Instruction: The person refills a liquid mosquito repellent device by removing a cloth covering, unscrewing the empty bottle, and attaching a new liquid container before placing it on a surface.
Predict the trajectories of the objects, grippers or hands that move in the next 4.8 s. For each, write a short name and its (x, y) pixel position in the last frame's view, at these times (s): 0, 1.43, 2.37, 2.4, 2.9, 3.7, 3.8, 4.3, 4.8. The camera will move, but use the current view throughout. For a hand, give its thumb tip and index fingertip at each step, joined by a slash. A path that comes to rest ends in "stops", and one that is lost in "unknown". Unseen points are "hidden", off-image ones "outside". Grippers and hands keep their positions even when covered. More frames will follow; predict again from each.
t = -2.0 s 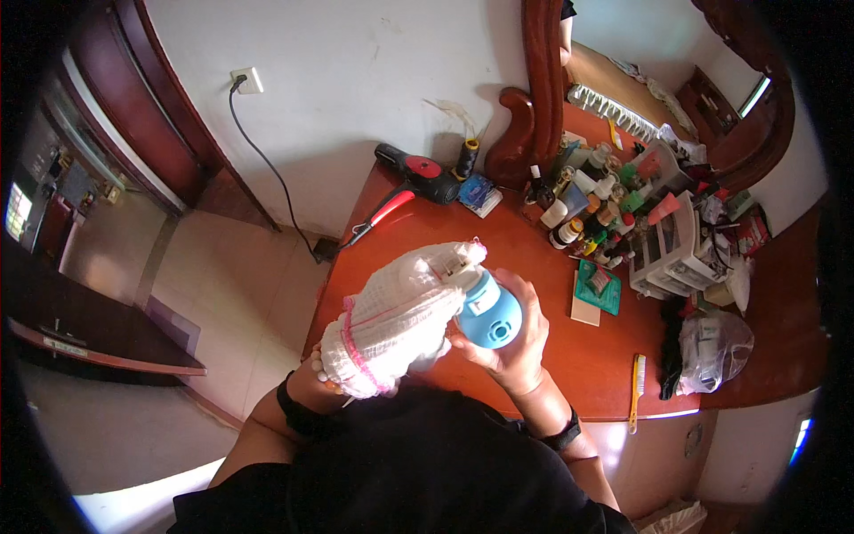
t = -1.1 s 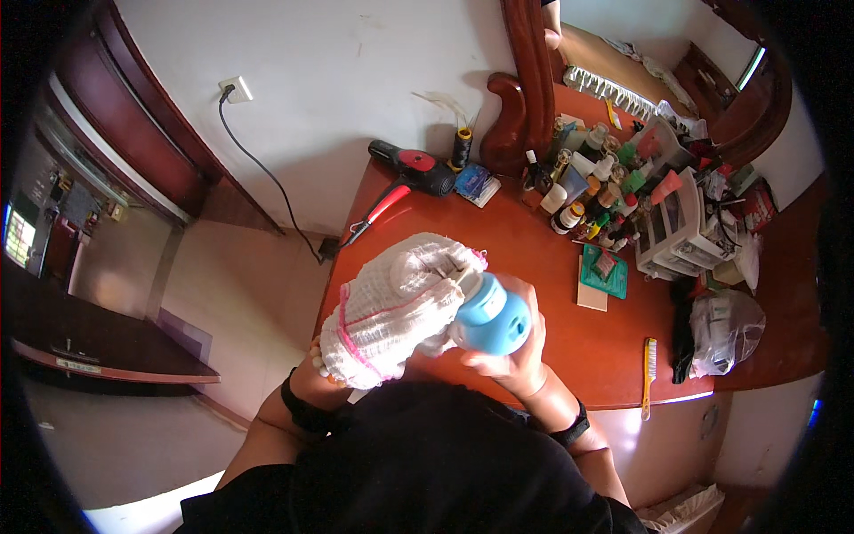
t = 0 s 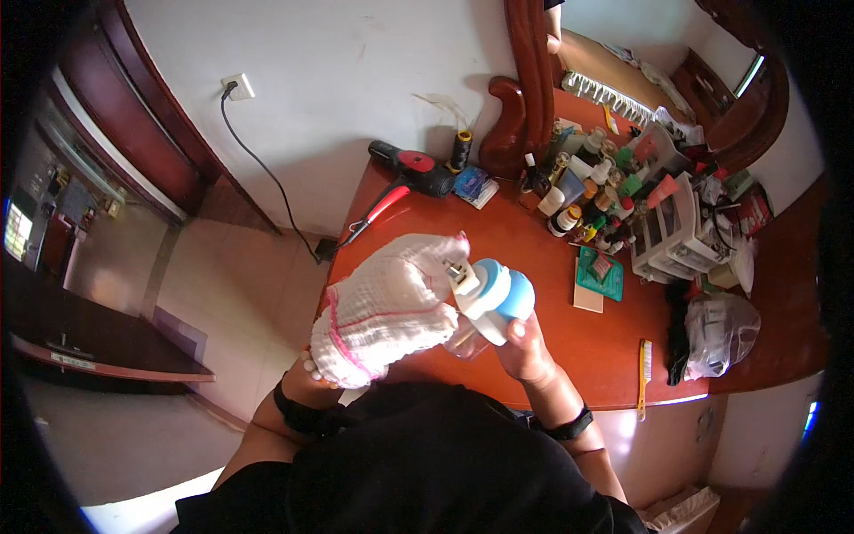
blue and white plug-in mosquito repellent device with clear bottle: (491, 300) (487, 306) (478, 317) (477, 317) (474, 317) (475, 319) stops
left hand: (439, 275)/(449, 268) (452, 326)/(451, 271) (442, 296)/(447, 264) (442, 296)/(446, 265) (450, 304)/(456, 275) (440, 306)/(441, 279) (443, 306)/(447, 284) (435, 318)/(443, 285) (449, 308)/(455, 288)
right hand: (509, 326)/(467, 289) (486, 340)/(467, 288) (443, 347)/(490, 276) (443, 348)/(489, 278) (443, 347)/(483, 279) (440, 349)/(484, 279) (442, 347)/(485, 278) (438, 348)/(482, 282) (447, 345)/(485, 278)

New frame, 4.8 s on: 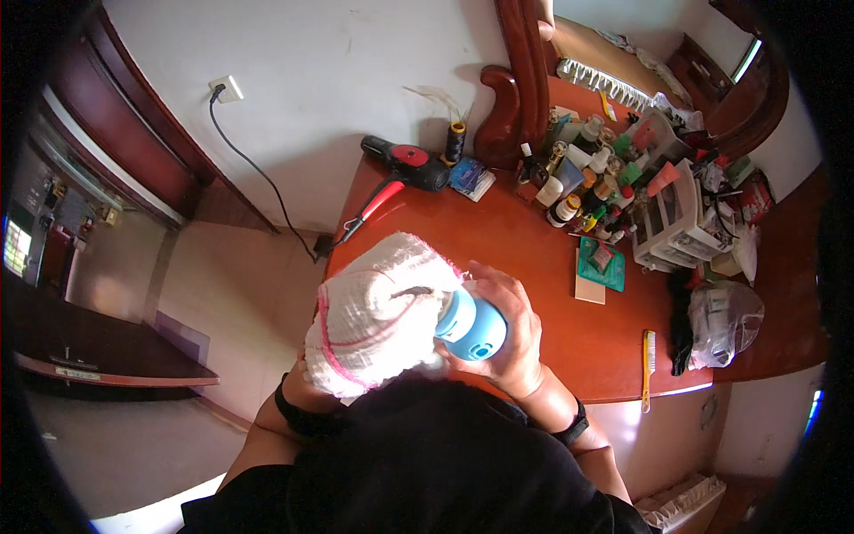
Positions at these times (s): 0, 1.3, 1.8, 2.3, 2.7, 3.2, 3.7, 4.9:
white cloth with pink trim: (378, 312) (380, 315) (375, 316) (370, 315) (364, 316) (357, 315) (363, 316) (371, 316)
blue and white plug-in mosquito repellent device with clear bottle: (471, 326) (468, 327) (473, 323) (473, 318) (476, 316) (473, 315) (475, 315) (483, 310)
left hand: (439, 312)/(445, 291) (438, 367)/(440, 308) (435, 329)/(436, 283) (438, 336)/(425, 278) (442, 328)/(435, 277) (407, 300)/(401, 272) (431, 325)/(427, 287) (438, 312)/(434, 282)
right hand: (441, 347)/(477, 278) (435, 348)/(470, 283) (440, 363)/(465, 283) (445, 363)/(466, 278) (453, 365)/(467, 278) (471, 355)/(456, 284) (464, 354)/(464, 285) (496, 329)/(468, 286)

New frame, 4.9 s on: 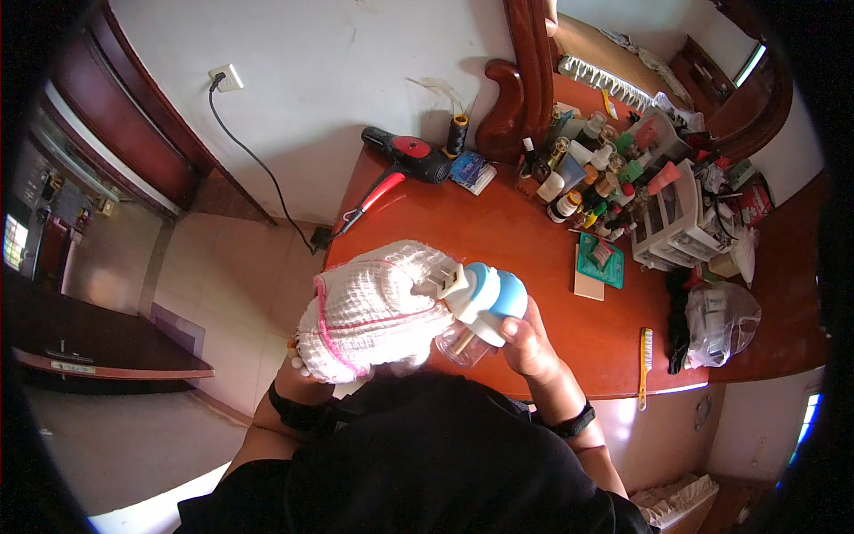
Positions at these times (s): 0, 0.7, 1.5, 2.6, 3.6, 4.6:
white cloth with pink trim: (372, 310) (372, 310) (377, 309) (380, 302) (395, 297) (384, 299)
blue and white plug-in mosquito repellent device with clear bottle: (486, 304) (485, 311) (480, 303) (507, 304) (491, 298) (490, 300)
left hand: (441, 306)/(436, 276) (431, 316)/(431, 282) (448, 310)/(445, 261) (423, 312)/(439, 263) (444, 311)/(442, 272) (454, 286)/(451, 265)
right hand: (500, 324)/(470, 280) (514, 305)/(461, 281) (452, 335)/(480, 268) (551, 303)/(472, 280) (497, 319)/(480, 271) (482, 334)/(482, 273)

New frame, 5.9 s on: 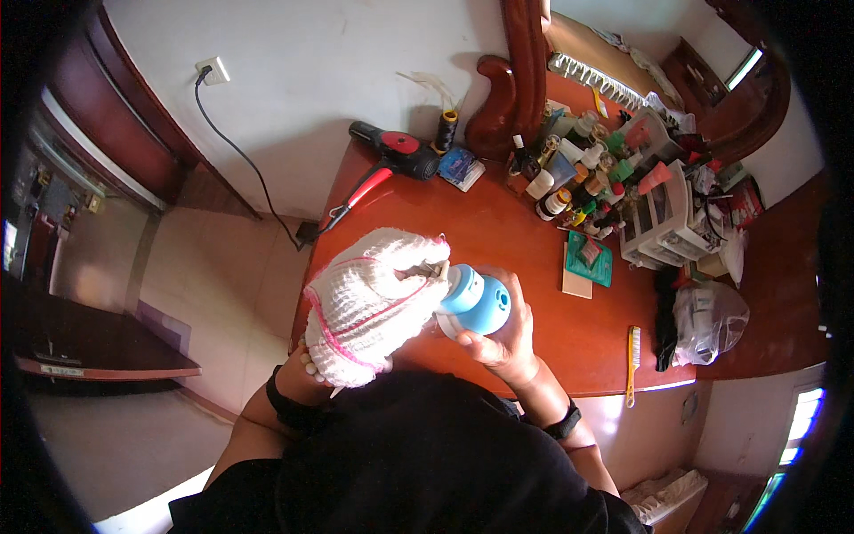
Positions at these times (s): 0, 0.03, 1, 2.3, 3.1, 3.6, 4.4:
white cloth with pink trim: (371, 303) (370, 302) (360, 297) (340, 291) (347, 292) (355, 294) (349, 301)
blue and white plug-in mosquito repellent device with clear bottle: (474, 302) (474, 301) (469, 310) (468, 301) (475, 286) (494, 272) (539, 221)
left hand: (437, 288)/(435, 259) (440, 288)/(435, 260) (420, 304)/(411, 256) (407, 306)/(395, 246) (428, 283)/(404, 270) (435, 309)/(411, 268) (419, 326)/(398, 296)
right hand: (451, 339)/(473, 268) (450, 339)/(474, 268) (436, 340)/(484, 275) (445, 337)/(476, 269) (481, 319)/(472, 269) (511, 302)/(490, 252) (518, 297)/(550, 177)

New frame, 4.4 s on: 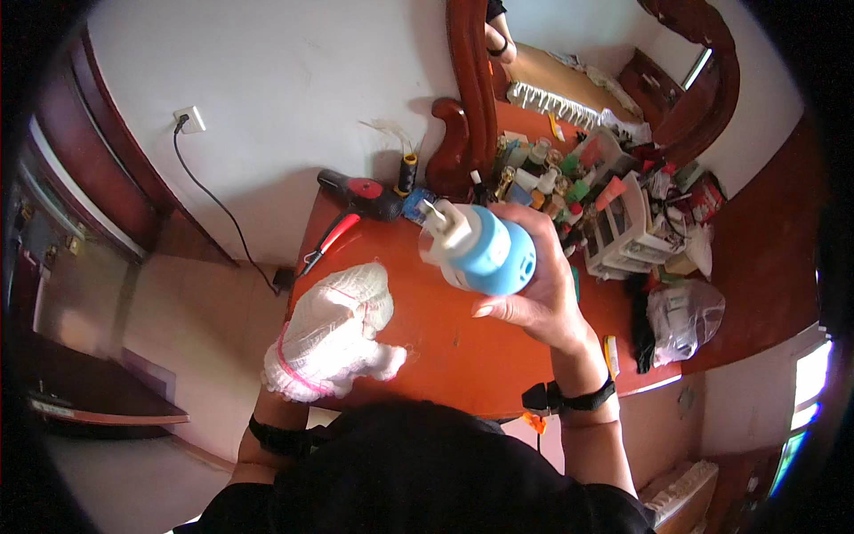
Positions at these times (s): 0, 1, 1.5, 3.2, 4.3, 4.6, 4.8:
white cloth with pink trim: (328, 336) (334, 338) (331, 339) (328, 337) (328, 354) (328, 346) (346, 340)
blue and white plug-in mosquito repellent device with clear bottle: (483, 250) (584, 250) (533, 236) (595, 113) (436, 192) (381, 220) (380, 211)
left hand: (394, 355)/(371, 329) (399, 359)/(363, 338) (410, 358)/(369, 335) (388, 363)/(352, 331) (412, 373)/(368, 331) (422, 302)/(387, 279) (439, 337)/(400, 279)
right hand: (472, 316)/(491, 210) (584, 297)/(560, 219) (579, 242)/(516, 222) (625, 123)/(579, 98) (481, 161)/(416, 197) (399, 202)/(366, 213) (409, 218)/(370, 202)

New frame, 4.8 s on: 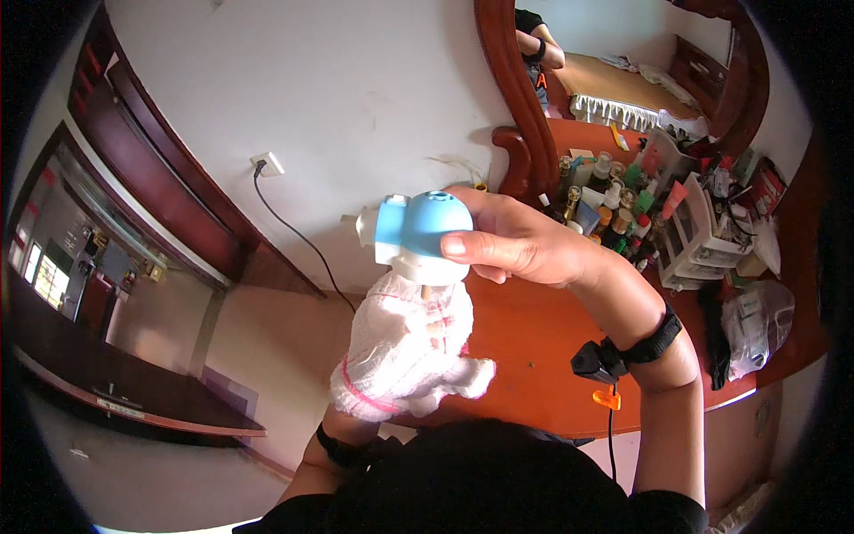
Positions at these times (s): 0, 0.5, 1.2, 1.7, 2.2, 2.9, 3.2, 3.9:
white cloth with pink trim: (403, 350) (402, 347) (395, 346) (395, 349) (380, 353) (370, 332) (377, 333) (369, 333)
blue and white plug-in mosquito repellent device with clear bottle: (422, 240) (423, 235) (413, 248) (397, 253) (380, 266) (402, 246) (413, 242) (381, 74)
left hand: (483, 348)/(453, 298) (481, 362)/(456, 303) (418, 297)/(427, 301) (427, 314)/(437, 306) (415, 316)/(416, 297) (416, 317)/(407, 300) (423, 327)/(412, 311) (406, 310)/(392, 303)
right hand: (436, 245)/(419, 233) (438, 230)/(414, 234) (418, 259)/(417, 248) (401, 275)/(409, 249) (388, 306)/(396, 246) (425, 275)/(404, 210) (432, 254)/(423, 220) (380, 102)/(407, 73)

